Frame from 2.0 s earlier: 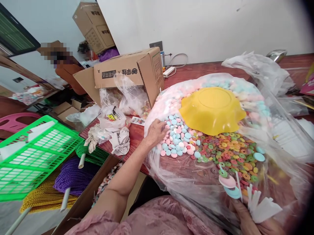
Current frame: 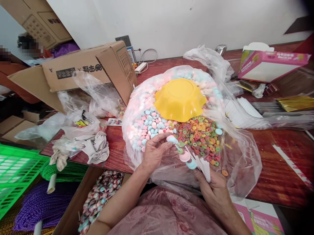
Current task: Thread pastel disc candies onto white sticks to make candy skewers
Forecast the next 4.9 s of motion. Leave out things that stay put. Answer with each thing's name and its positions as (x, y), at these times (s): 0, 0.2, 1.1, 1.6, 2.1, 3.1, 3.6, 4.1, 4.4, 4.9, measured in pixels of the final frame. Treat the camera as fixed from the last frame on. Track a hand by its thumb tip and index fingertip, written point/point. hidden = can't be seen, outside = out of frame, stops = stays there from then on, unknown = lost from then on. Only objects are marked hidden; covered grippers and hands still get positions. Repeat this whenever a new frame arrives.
bunch of white sticks: (205, 168) (203, 167) (205, 165) (201, 163) (215, 168) (200, 164) outside (261, 169) (231, 167) (223, 173)
skewer with blue and pink candies: (185, 157) (184, 156) (182, 153) (178, 153) (188, 154) (176, 154) (304, 157) hidden hidden hidden
white skewer stick: hidden hidden hidden hidden hidden hidden hidden hidden (209, 155) (200, 160)
blue disc candy: (172, 139) (172, 140) (175, 144) (170, 145) (182, 146) (172, 142) (293, 146) hidden hidden hidden
left hand: (174, 144)/(171, 134) (174, 145)/(170, 135) (173, 149)/(177, 143) (171, 145)/(174, 139) (182, 147)/(187, 142) (163, 132)/(175, 138) (169, 145)/(170, 145) (150, 146)/(152, 146) (151, 143)/(152, 143) (165, 138)/(166, 142)
right hand: (196, 171)/(188, 162) (195, 171)/(187, 161) (191, 168)/(191, 175) (190, 165)/(185, 170) (201, 168)/(197, 175) (182, 169)/(185, 184) outside unknown

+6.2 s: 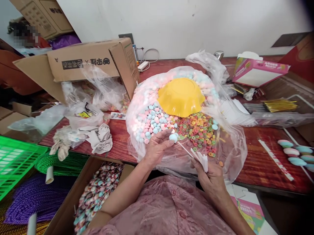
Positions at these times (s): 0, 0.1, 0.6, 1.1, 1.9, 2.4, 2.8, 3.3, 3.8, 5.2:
bunch of white sticks: (203, 161) (201, 161) (192, 163) (197, 160) (231, 157) (241, 163) (235, 163) (199, 168) (188, 163) (243, 152)
white skewer stick: (185, 150) (185, 151) (181, 153) (178, 156) (212, 152) (217, 154) (212, 155) (189, 157) (184, 156) (214, 143)
blue disc candy: (173, 137) (174, 139) (170, 142) (168, 145) (212, 148) (217, 151) (212, 151) (191, 158) (187, 157) (214, 144)
left hand: (176, 141)/(172, 131) (176, 143)/(173, 133) (172, 147)/(171, 138) (166, 149)/(171, 144) (190, 148)/(192, 151) (194, 149)/(197, 148) (201, 146)/(203, 140) (183, 148)/(182, 144) (181, 152)/(183, 149) (167, 134)/(168, 132)
right hand: (195, 163)/(191, 168) (194, 164)/(190, 169) (193, 169)/(188, 174) (182, 165)/(177, 167) (211, 154)/(209, 154) (215, 158)/(211, 157) (214, 159)/(207, 157) (201, 171)/(189, 162) (197, 175)/(188, 170) (209, 149)/(211, 148)

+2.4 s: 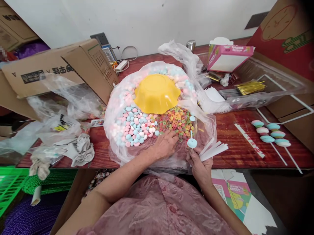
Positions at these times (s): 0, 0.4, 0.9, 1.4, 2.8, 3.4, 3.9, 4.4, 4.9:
bunch of white sticks: (212, 151) (208, 152) (177, 163) (167, 160) (212, 141) (195, 143) stops
white skewer stick: (192, 146) (189, 148) (168, 153) (163, 154) (188, 136) (179, 138) stops
blue disc candy: (192, 143) (188, 144) (170, 154) (165, 155) (188, 138) (180, 139) stops
left hand: (174, 144)/(177, 143) (177, 141)/(179, 135) (155, 147)/(155, 143) (155, 151)/(156, 148) (141, 135)/(143, 133) (139, 122)/(140, 124) (125, 121)/(125, 121) (122, 117)/(124, 117) (136, 119)/(135, 117)
right hand: (190, 150)/(188, 150) (189, 151)/(185, 151) (179, 166)/(168, 158) (176, 170)/(168, 166) (183, 143)/(187, 141) (176, 145)/(177, 145) (176, 147)/(177, 148) (177, 147)/(179, 146) (177, 147)/(177, 149)

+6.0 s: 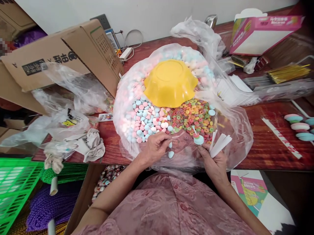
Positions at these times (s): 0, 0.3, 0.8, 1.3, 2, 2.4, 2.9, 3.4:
bunch of white sticks: (219, 144) (218, 146) (218, 149) (218, 150) (216, 162) (194, 162) (194, 160) (194, 158)
white skewer stick: (198, 138) (197, 139) (197, 140) (196, 141) (193, 147) (180, 148) (179, 150) (179, 146)
blue disc candy: (199, 140) (198, 141) (198, 143) (198, 143) (195, 149) (183, 150) (182, 152) (182, 148)
blue disc candy: (171, 154) (174, 155) hidden hidden (167, 147) (164, 140) (167, 141) (171, 136)
left hand: (171, 140)/(173, 142) (174, 157)/(175, 155) (178, 160)/(181, 159) (171, 152)/(173, 150) (169, 149)/(170, 144) (169, 146)/(163, 135) (169, 145)/(170, 142) (176, 141)/(173, 127)
right hand: (199, 146)/(195, 146) (198, 148)/(194, 148) (198, 149)/(194, 147) (198, 151)/(195, 146) (196, 157)/(193, 155) (196, 162)/(182, 154) (192, 161)/(184, 165) (191, 159)/(183, 160)

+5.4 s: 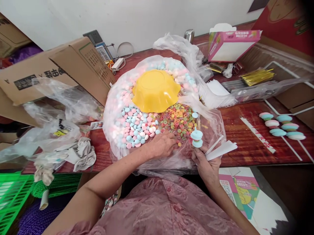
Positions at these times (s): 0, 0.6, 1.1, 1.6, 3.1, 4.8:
bunch of white sticks: (220, 150) (219, 150) (215, 149) (213, 149) (183, 161) (226, 152)
white skewer stick: (197, 141) (195, 141) (193, 141) (192, 141) (174, 147) (201, 138)
blue disc candy: (197, 143) (196, 143) (194, 143) (193, 144) (177, 149) (202, 141)
blue disc candy: (197, 135) (195, 135) (192, 136) (190, 136) (170, 145) (201, 135)
left hand: (174, 144)/(174, 145) (167, 147)/(168, 146) (168, 143)/(170, 147) (172, 146)/(170, 145) (162, 143)/(160, 132) (199, 115)/(199, 117)
right hand: (195, 148)/(192, 149) (194, 149)/(193, 148) (192, 150)/(190, 148) (192, 151)/(189, 147) (187, 159)/(176, 148) (201, 146)/(198, 145)

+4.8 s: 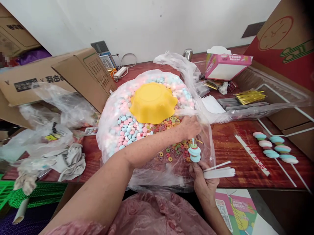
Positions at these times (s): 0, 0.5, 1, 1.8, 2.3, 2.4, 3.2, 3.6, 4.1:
bunch of white sticks: (218, 172) (219, 174) (218, 173) (221, 179) (213, 180) (183, 180) (170, 174) stops
white skewer stick: (195, 155) (196, 155) (195, 155) (199, 157) (191, 159) (169, 161) (157, 162) (152, 163) (153, 162)
blue disc candy: (195, 158) (196, 158) (195, 158) (199, 160) (191, 162) (172, 164) (160, 166) stops
blue disc candy: (194, 151) (195, 151) (195, 150) (199, 152) (190, 155) (167, 159) (155, 159) stops
blue disc candy: hidden hidden (188, 134) (168, 142) (152, 148) (142, 151) (136, 150) (139, 151) (143, 153)
left hand: (193, 130)/(193, 132) (194, 131)/(195, 128) (183, 133)/(190, 135) (194, 134)/(195, 135) (155, 148)/(157, 141) (142, 153)/(144, 144) (138, 154)/(137, 144) (140, 156)/(141, 150) (141, 159)/(145, 151)
right hand: (194, 163)/(192, 162) (193, 163)/(192, 162) (193, 163)/(191, 162) (195, 165)/(194, 165) (188, 168)/(188, 165) (178, 176)/(173, 167) (167, 178)/(165, 185) (164, 178)/(161, 184) (166, 178)/(157, 175)

